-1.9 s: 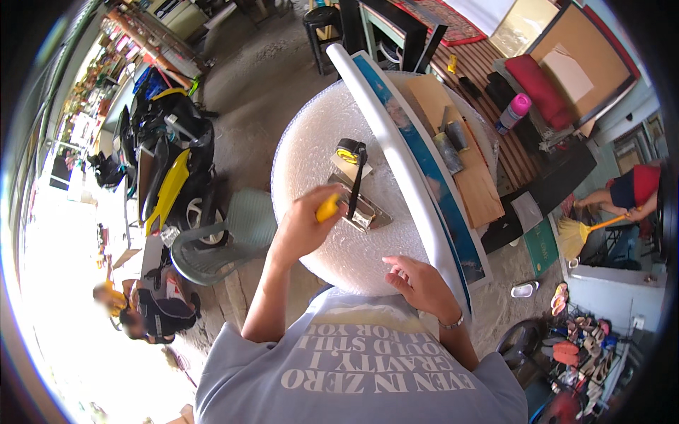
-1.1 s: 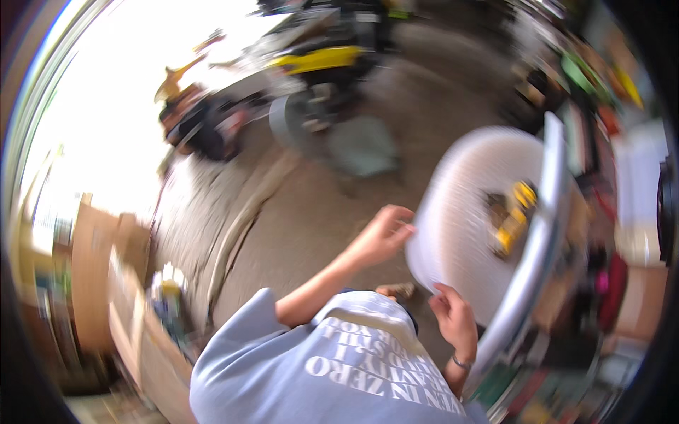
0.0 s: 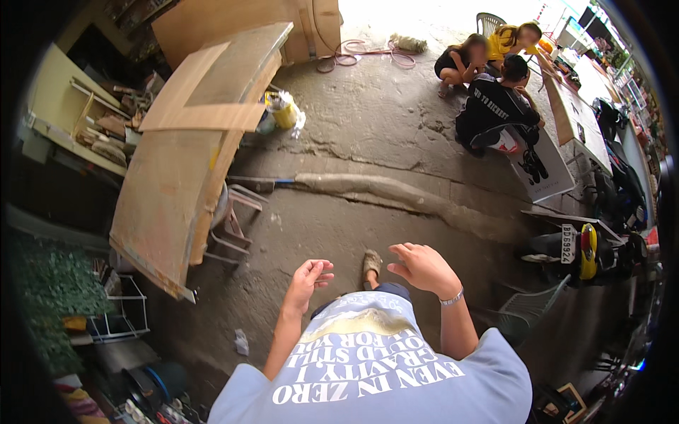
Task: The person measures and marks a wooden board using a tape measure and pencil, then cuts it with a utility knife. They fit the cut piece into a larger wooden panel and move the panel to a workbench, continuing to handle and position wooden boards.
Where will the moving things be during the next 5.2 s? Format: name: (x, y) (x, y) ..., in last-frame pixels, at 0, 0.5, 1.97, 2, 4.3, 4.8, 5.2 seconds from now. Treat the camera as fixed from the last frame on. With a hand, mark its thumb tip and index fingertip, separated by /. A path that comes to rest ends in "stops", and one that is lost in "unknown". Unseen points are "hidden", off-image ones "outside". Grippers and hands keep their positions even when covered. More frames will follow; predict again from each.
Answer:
L-shaped plywood piece: (170, 112) (170, 112) (174, 107) (175, 106) outside outside (337, 22)
left hand: (320, 262)/(327, 262) (251, 174)/(258, 176) (237, 82)/(244, 80) (235, 82)/(244, 80) unknown
right hand: (391, 267)/(394, 250) (326, 164)/(328, 154) (256, 71)/(254, 67) (255, 69)/(253, 65) (392, 5)/(397, 5) (383, 23)/(387, 24) (382, 24)/(384, 24)

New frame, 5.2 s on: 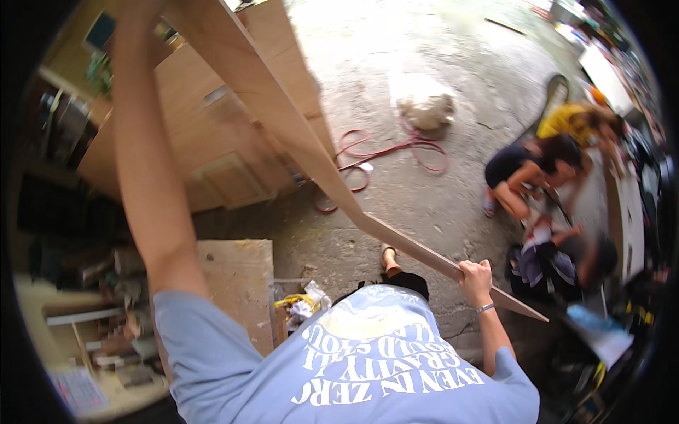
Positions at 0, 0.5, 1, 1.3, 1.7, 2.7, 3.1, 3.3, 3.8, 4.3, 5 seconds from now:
L-shaped plywood piece: (345, 201) (259, 158) (185, 168) (172, 166) (187, 182) (193, 174) stops
spray gun with grey cup: hidden hidden (245, 9) (245, 9) (245, 9) (245, 9) (245, 9) (245, 10) outside outside outside
red air hose: (366, 159) (366, 159) (366, 159) (366, 159) (366, 159) (366, 159) (366, 159) (268, 116) (244, 91) (251, 61) (356, 48)
right hand: (456, 272)/(462, 274) (377, 188)/(379, 188) (277, 169)/(277, 170) (286, 160)/(286, 158) (352, 213)/(355, 216) (332, 169)/(337, 175) (257, 55)/(267, 53) (248, 37)/(258, 37) (252, 16)/(249, 19) (277, 18)/(276, 21) (320, 37)/(326, 37)

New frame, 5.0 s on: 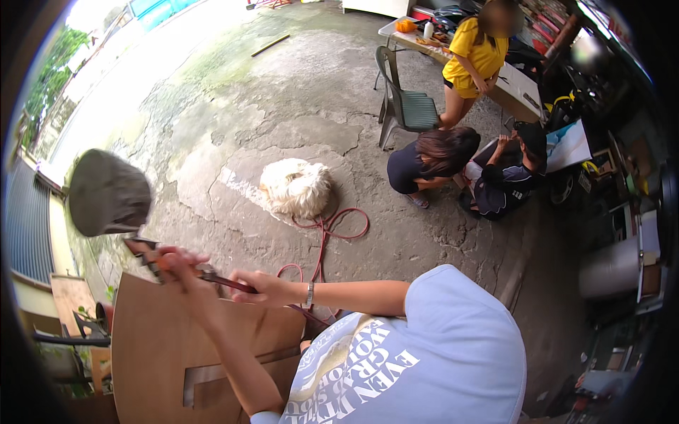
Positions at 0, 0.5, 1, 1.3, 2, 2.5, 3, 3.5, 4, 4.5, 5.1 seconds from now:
spray gun with grey cup: (127, 228) hidden (41, 292) (55, 316) (75, 364) (73, 352) (72, 349) (71, 354) (74, 357) stops
red air hose: (313, 286) (308, 256) (202, 205) (274, 294) (316, 269) stops
left hand: (167, 253)/(168, 244) (38, 246)/(45, 246) (31, 246)/(36, 243) (66, 319)/(69, 317) (90, 368)/(91, 369) (88, 359)/(91, 364) (89, 359)/(91, 363) (90, 363)/(92, 367) (92, 364)/(94, 370) (93, 368)/(96, 373) (100, 380)/(99, 391)
right hand: (239, 298)/(239, 287) (349, 248)/(352, 245) (285, 189)/(289, 185) (261, 257)/(262, 256) (345, 262)/(348, 263) (336, 263)/(339, 264) (342, 269)/(345, 270) (342, 272)/(346, 273) (341, 275)/(345, 277) (343, 277)/(346, 278) (348, 281)/(352, 282)

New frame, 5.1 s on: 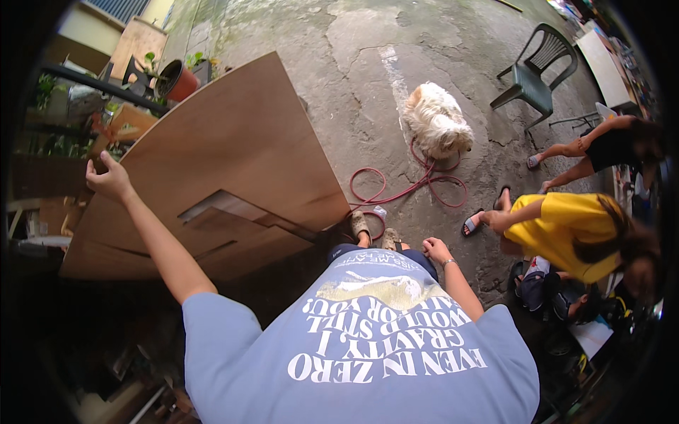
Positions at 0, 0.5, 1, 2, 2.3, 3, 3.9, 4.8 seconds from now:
large plywood panel: (217, 185) (217, 185) (217, 185) (217, 185) (217, 185) (249, 200) (245, 209) (204, 200)
left hand: (104, 151)/(93, 162) (288, 244)/(284, 242) (332, 248)/(329, 249) (357, 277)/(357, 274) (356, 295)/(357, 292) (394, 349)/(395, 347) (443, 330)/(444, 328) (378, 318)/(381, 319)
right hand: (423, 242)/(423, 244) (426, 244)/(425, 247) (441, 229)/(440, 230) (457, 204)/(457, 207) (424, 182)/(423, 183) (306, 146)/(308, 143) (309, 164)/(314, 162) (372, 163)/(375, 162)

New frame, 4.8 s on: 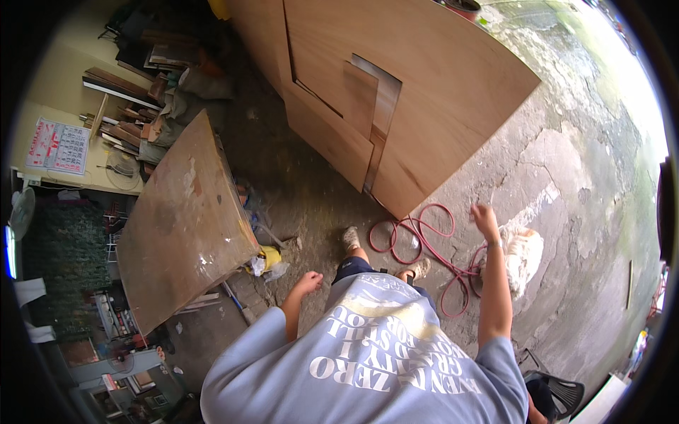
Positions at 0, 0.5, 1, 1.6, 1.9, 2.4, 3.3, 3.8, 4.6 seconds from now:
L-shaped plywood piece: (296, 101) (296, 101) (296, 101) (288, 103) (275, 108) (269, 96) (282, 96) (289, 99) (289, 99)
left hand: (323, 274)/(322, 279) (279, 211)/(282, 213) (259, 205)/(263, 206) (239, 185)/(242, 188) (217, 98)/(206, 97) (220, 48)/(208, 49) (269, 42)/(266, 39) (280, 161)/(287, 160) (331, 202)/(331, 202)
right hand: (470, 206)/(471, 209) (402, 202)/(408, 201) (329, 122)/(336, 117) (330, 137)/(335, 131) (319, 145)/(320, 142) (312, 149)/(314, 149) (306, 215)/(309, 221) (323, 215)/(325, 221) (329, 306)/(327, 304)

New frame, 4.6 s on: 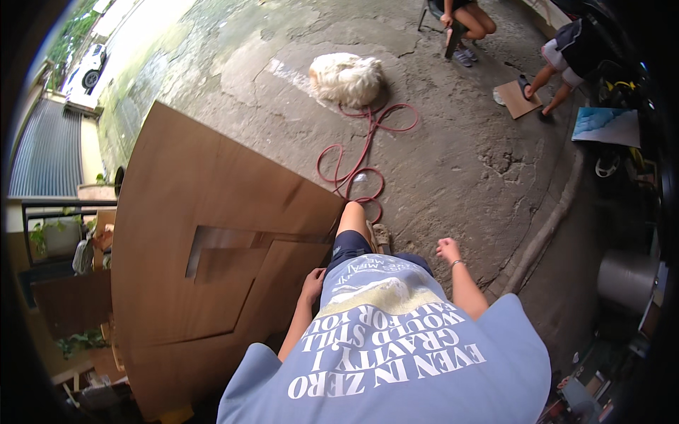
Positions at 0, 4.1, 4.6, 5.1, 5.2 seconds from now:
right hand: (439, 239)/(438, 242) (444, 121)/(444, 125) (444, 133)/(444, 136) (449, 120)/(449, 124) (446, 118)/(447, 122)

